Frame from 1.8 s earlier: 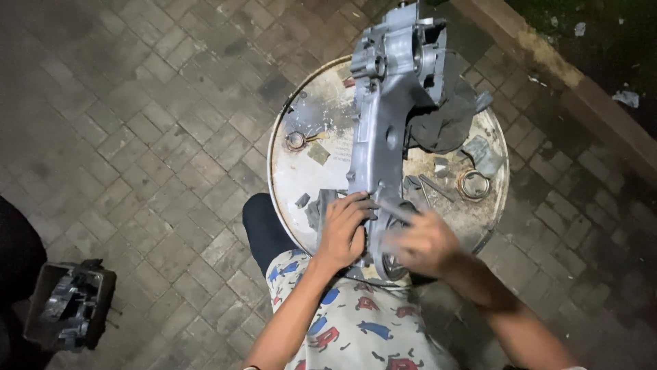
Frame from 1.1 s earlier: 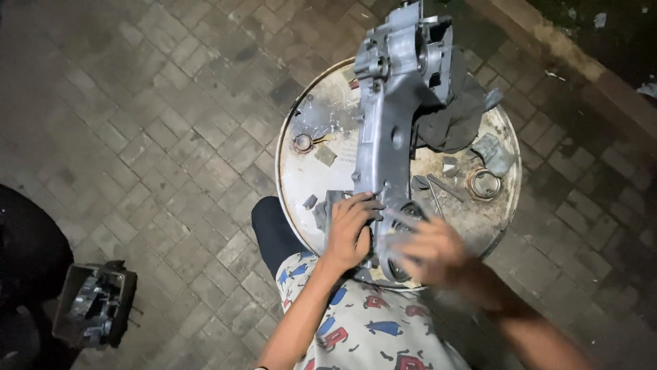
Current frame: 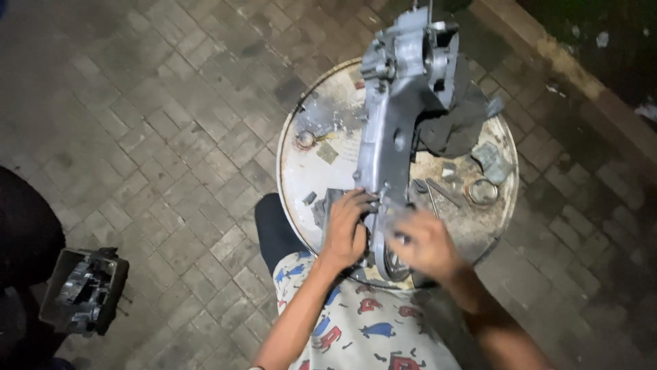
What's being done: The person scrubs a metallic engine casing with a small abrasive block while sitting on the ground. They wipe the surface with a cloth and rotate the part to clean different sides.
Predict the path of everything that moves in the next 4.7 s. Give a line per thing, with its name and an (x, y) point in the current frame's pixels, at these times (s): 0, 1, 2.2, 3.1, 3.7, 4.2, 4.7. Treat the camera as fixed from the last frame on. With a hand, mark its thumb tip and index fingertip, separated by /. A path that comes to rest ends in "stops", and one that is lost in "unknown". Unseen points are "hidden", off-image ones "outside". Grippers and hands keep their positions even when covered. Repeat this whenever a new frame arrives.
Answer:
small worn sandpaper scrap: (390, 209) (375, 206) (380, 212) (372, 209) (377, 204) (378, 196) (375, 196)
left hand: (355, 216)/(375, 212) (352, 217)/(374, 208) (329, 211)/(332, 194) (374, 232)/(367, 238) (356, 220)/(345, 217) (354, 215)/(351, 208) (357, 214)/(353, 210)
right hand: (377, 236)/(387, 230) (369, 242)/(374, 242) (382, 237)/(379, 233) (395, 236)/(374, 203) (392, 222)/(377, 204) (392, 218)/(382, 194) (391, 215)/(381, 195)

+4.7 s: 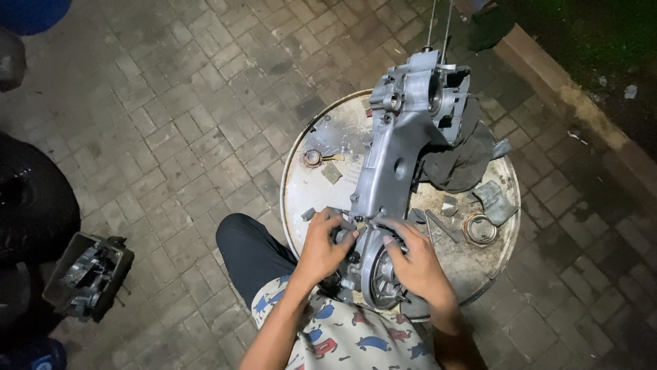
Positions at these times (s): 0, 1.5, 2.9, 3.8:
left hand: (354, 236)/(352, 232) (357, 232)/(343, 212) (344, 216)/(345, 211) (343, 217)/(344, 205)

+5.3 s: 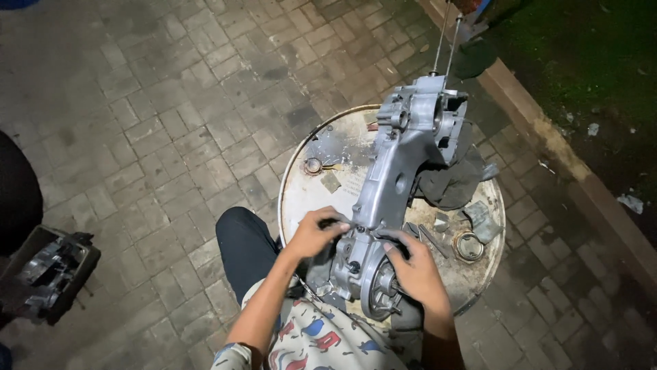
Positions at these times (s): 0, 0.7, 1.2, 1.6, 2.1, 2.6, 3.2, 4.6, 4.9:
small worn sandpaper scrap: (375, 233) (372, 235) (372, 233) (379, 233) (392, 234) (398, 235) (438, 165) (413, 168) (413, 222)
left hand: (346, 228)/(347, 225) (343, 227)/(343, 224) (349, 225)/(349, 220) (323, 234)/(324, 229) (382, 243)/(383, 231) (387, 247)/(384, 242) (381, 225)/(370, 188) (379, 232)/(355, 188) (393, 230)/(362, 191)
right hand: (387, 249)/(380, 235) (386, 250)/(378, 236) (386, 250)/(377, 236) (390, 249)/(382, 236) (392, 245)/(389, 231) (392, 252)/(397, 246) (414, 175)/(413, 163) (380, 194)/(395, 170) (395, 230)/(398, 219)

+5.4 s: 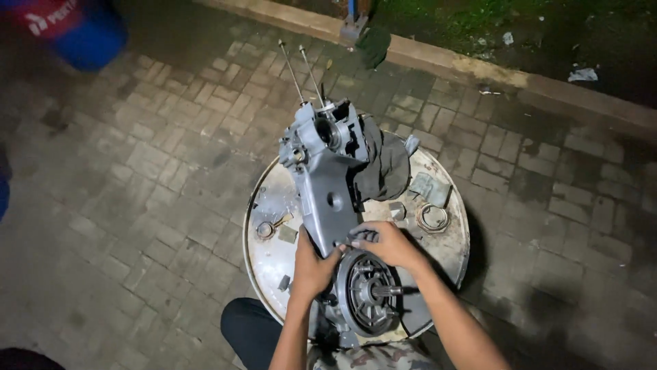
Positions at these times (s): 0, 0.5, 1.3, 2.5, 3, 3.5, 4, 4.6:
small worn sandpaper scrap: (356, 237) (446, 207) (409, 199) stops
grey-green sandpaper sheet: (429, 190) (429, 190) (356, 249) (340, 285) (349, 286) (353, 271) (380, 231) (384, 232)
left hand: (347, 244)/(307, 222) (347, 245)/(305, 224) (343, 260)/(342, 256) (332, 292)/(313, 305) (332, 289)/(312, 310) (327, 281)/(311, 293) (278, 282)/(274, 279) (305, 312)/(307, 307)
right hand: (356, 242)/(354, 234) (433, 210)/(440, 204) (387, 253)/(389, 233) (362, 299)/(357, 295) (370, 284)/(369, 279) (376, 268)/(365, 253) (399, 229)/(412, 242) (402, 249)/(407, 227)

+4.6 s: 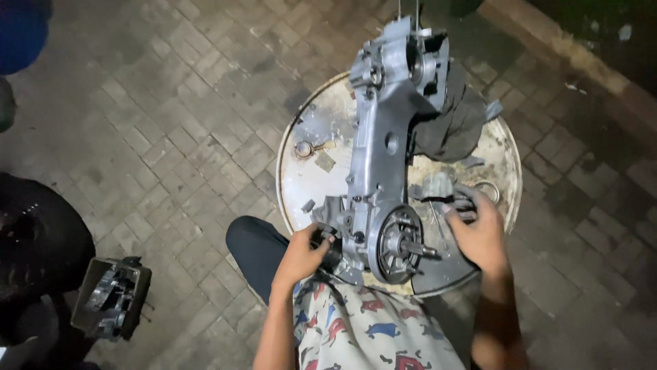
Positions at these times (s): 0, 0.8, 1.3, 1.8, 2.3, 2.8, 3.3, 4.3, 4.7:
grey-green sandpaper sheet: (432, 186) (455, 190) stops
grey sandpaper sheet with pale backing: hidden (448, 292) (402, 264) (391, 244) (388, 239) (380, 236) (381, 236) (388, 230) (389, 233)
left hand: (326, 238)/(328, 234) (356, 299)/(352, 294) (385, 287)/(383, 280) (375, 241)/(378, 247) (382, 226)/(381, 229) (372, 218)/(372, 222) (373, 226)/(375, 224) (372, 213)/(370, 214) (370, 208)/(369, 207)
right hand: (446, 209)/(458, 188) (479, 314)/(471, 310) (448, 268)/(432, 256) (403, 262)/(402, 240) (400, 240)/(398, 225) (392, 238)/(390, 235) (383, 246)/(387, 244) (391, 249)/(390, 233) (390, 244)/(395, 236)

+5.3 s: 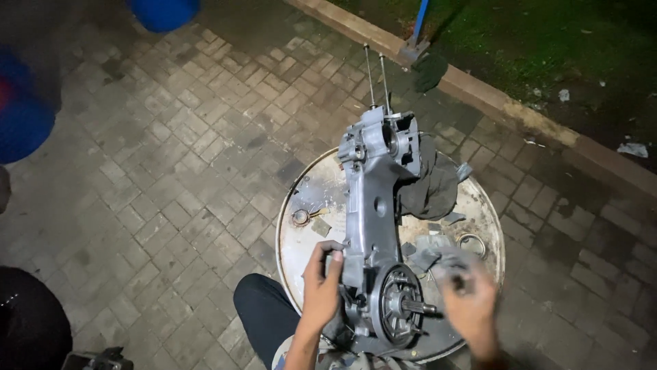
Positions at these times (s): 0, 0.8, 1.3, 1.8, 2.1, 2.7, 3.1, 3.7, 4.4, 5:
silver engine casing: (375, 209) (375, 209) (376, 197) (374, 195) (372, 200) (373, 205) (370, 206) (374, 206) (375, 206) (368, 202)
grey sandpaper sheet with pale backing: (452, 265) (434, 243) stops
grey sandpaper strip: (352, 270) (392, 250) (375, 219) (377, 213) (374, 185) (373, 193) (367, 196) (373, 198) (371, 181) (377, 187)
left hand: (339, 257)/(343, 250) (378, 261)/(374, 260) (369, 234)/(357, 219) (370, 232)/(358, 215) (364, 237)/(355, 220) (363, 240)/(356, 224) (363, 243)/(351, 224) (365, 241)/(357, 224) (370, 238)/(349, 221) (368, 237)/(351, 219)
right hand: (435, 273)/(442, 248) (389, 258)/(387, 245) (373, 222)/(375, 213) (382, 233)/(376, 220) (361, 207)/(364, 174) (349, 220)/(368, 190) (352, 224)/(359, 192) (359, 230)/(368, 191) (362, 202)/(358, 177) (360, 210)/(374, 185)

